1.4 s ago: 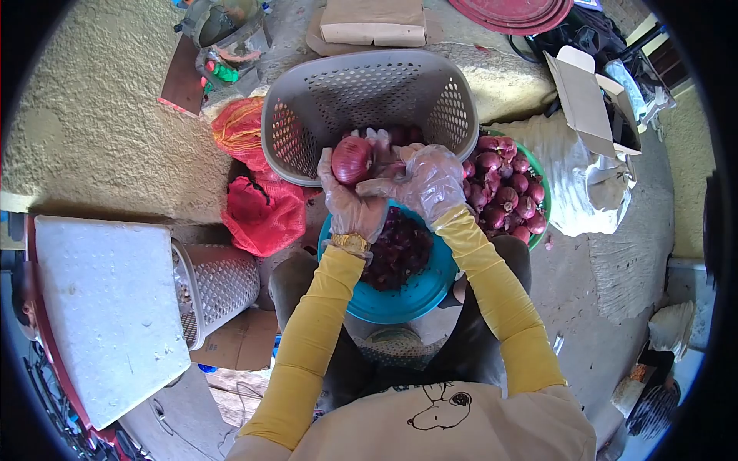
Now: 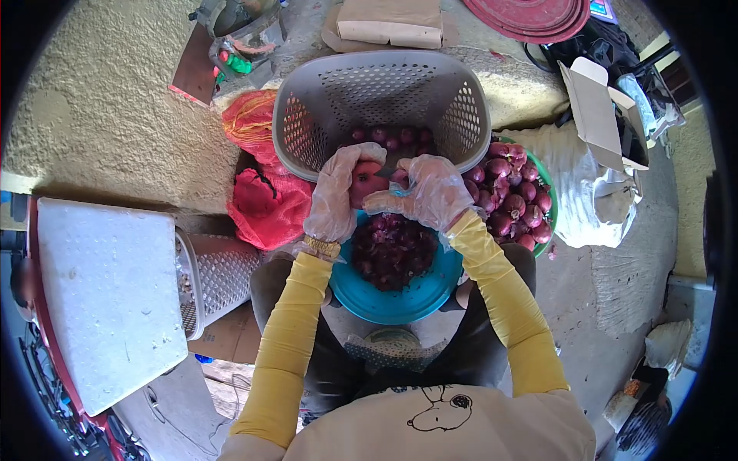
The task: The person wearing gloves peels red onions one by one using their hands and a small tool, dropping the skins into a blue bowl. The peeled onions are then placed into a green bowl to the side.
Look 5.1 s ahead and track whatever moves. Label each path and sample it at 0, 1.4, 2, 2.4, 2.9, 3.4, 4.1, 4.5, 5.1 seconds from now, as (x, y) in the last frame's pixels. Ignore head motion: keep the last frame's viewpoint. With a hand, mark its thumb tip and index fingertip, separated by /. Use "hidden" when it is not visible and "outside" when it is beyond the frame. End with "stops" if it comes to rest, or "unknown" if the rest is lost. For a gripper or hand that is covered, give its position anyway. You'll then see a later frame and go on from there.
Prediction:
large red onion: (368, 184) (370, 185) (370, 191) (374, 197) stops
small red-handled knife: (397, 176) (398, 181) (400, 187) stops
left hand: (356, 159)/(375, 155) (371, 163)/(384, 158) (370, 164)/(387, 170) (385, 208)/(390, 165) (382, 201)/(395, 174) (378, 170)/(393, 179) (384, 184)/(394, 169) (380, 185)/(394, 171) (377, 163)/(393, 166)
right hand: (369, 212)/(401, 179) (374, 205)/(397, 185) (381, 216)/(404, 189) (381, 220)/(408, 181) (382, 205)/(407, 183) (384, 216)/(405, 189) (383, 211)/(404, 178) (381, 204)/(405, 186) (381, 218)/(401, 181)

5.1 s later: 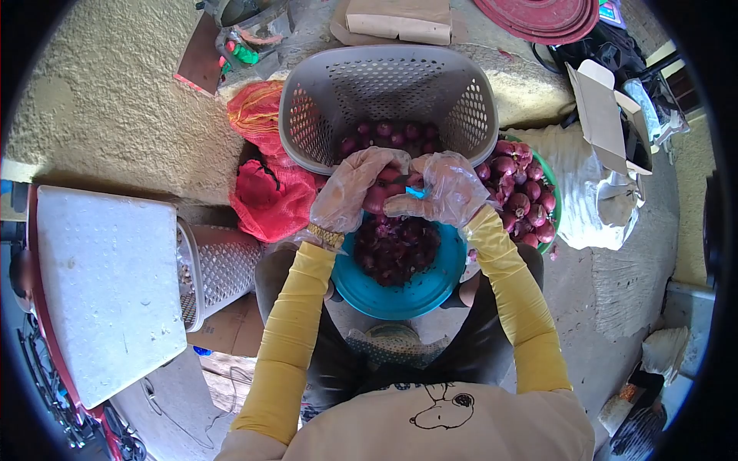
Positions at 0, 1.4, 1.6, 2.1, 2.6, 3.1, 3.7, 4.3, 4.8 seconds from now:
large red onion: (382, 191) (384, 200) (384, 198) (382, 194) (384, 194) (373, 176) (356, 160) (343, 167) (358, 173)
small red-handled knife: (412, 180) (413, 189) (412, 195) (411, 205) (407, 190) (406, 212) (410, 217) (405, 218) (415, 191)
left hand: (386, 155)/(402, 159) (391, 202)/(407, 165) (385, 206)/(404, 166) (381, 202)/(395, 167) (382, 198)/(401, 168) (358, 144)/(379, 151) (330, 141)/(359, 135) (313, 144)/(342, 138) (341, 147)/(367, 147)
right hand: (389, 211)/(410, 175) (390, 209)/(394, 168) (392, 216)/(407, 188) (392, 230)/(416, 204) (387, 220)/(408, 175) (389, 233)/(416, 212) (394, 239)/(424, 224) (393, 243)/(417, 220) (399, 230)/(421, 197)

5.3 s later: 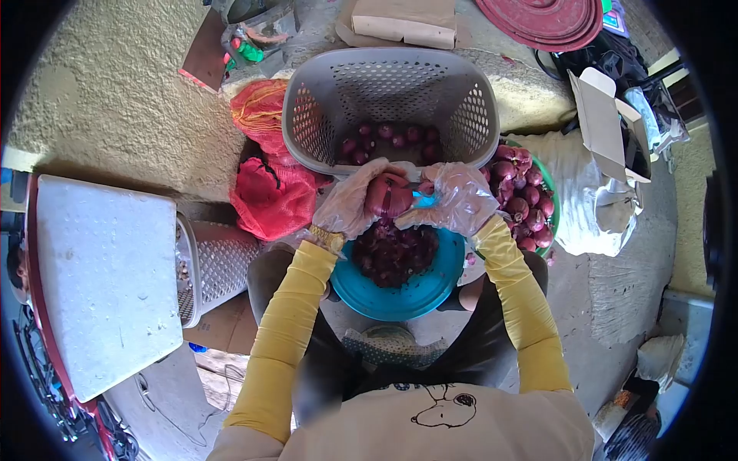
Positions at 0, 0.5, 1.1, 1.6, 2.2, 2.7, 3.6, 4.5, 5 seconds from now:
large red onion: (389, 195) (382, 177) (381, 172) (381, 172) (383, 176) (382, 177) (386, 175) (358, 167) (361, 169)
small red-handled knife: (422, 187) (414, 173) (410, 174) (410, 175) (413, 176) (414, 187) (417, 185) (402, 223) (401, 193)
left hand: (384, 167)/(399, 173) (365, 147)/(386, 142) (358, 138)/(384, 140) (357, 140)/(381, 140) (365, 143)/(385, 143) (365, 141)/(384, 145) (369, 140)/(391, 149) (337, 148)/(357, 139) (344, 143)/(364, 138)
right hand: (403, 227)/(427, 186) (387, 207)/(414, 178) (386, 203)/(411, 175) (387, 200)/(414, 179) (391, 185)/(407, 190) (392, 201)/(409, 195) (397, 201)/(413, 181) (387, 244)/(410, 230) (378, 222)/(399, 202)

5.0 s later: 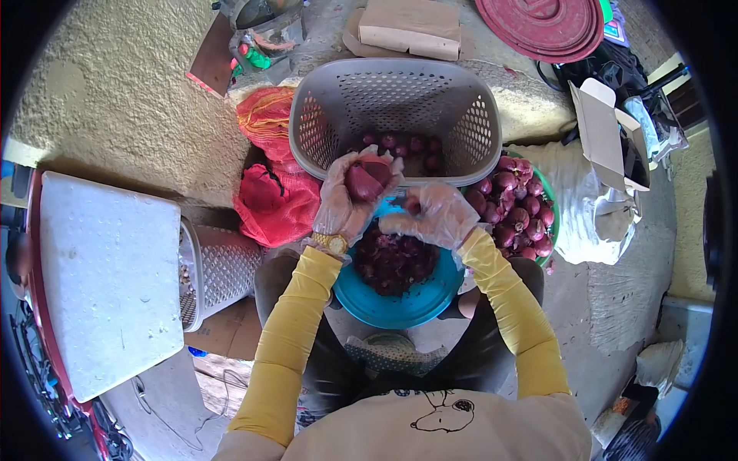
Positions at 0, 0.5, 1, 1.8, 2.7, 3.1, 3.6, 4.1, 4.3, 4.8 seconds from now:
large red onion: (368, 179) (394, 194) (382, 180) (386, 180) (387, 185) (389, 186) (393, 189) (382, 185) (375, 180) (391, 183)
small red-handled knife: (407, 203) (422, 174) (415, 173) (414, 180) (418, 189) (419, 186) (420, 181) (413, 209) (415, 205) (416, 179)
left hand: (352, 153)/(371, 148) (393, 176)/(400, 167) (368, 156)/(384, 149) (370, 156)/(383, 149) (372, 158)/(385, 154) (373, 162)/(387, 153) (385, 162)/(393, 157) (371, 159)/(380, 157) (361, 153)/(372, 152) (377, 158)/(396, 157)
right hand: (384, 231)/(405, 212) (398, 185)/(414, 185) (389, 197)/(407, 184) (387, 200)/(411, 191) (394, 200)/(412, 190) (392, 211)/(413, 179) (402, 195)/(420, 186) (394, 224)/(410, 210) (394, 228)/(410, 205) (401, 196)/(427, 186)

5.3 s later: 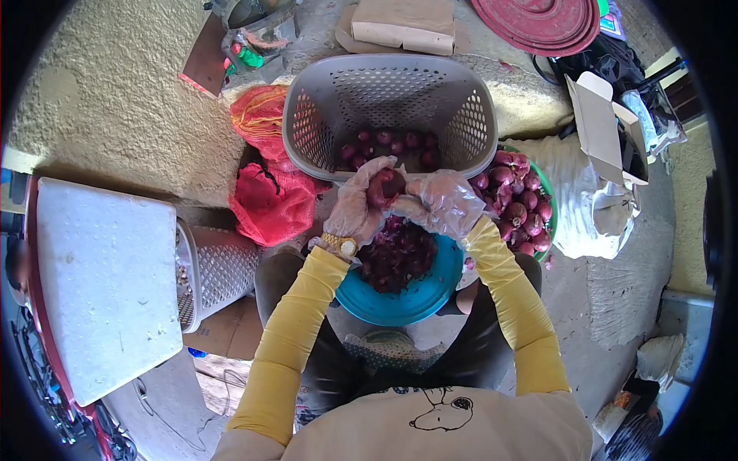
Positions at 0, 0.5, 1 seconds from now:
large red onion: (385, 188) (353, 172) (350, 173)
small red-handled knife: (413, 196) (399, 217) (398, 204)
left hand: (373, 165)/(386, 160) (335, 153)/(356, 149) (330, 154)/(346, 146)
right hand: (392, 207)/(403, 196) (387, 240)/(407, 222) (386, 223)/(405, 207)

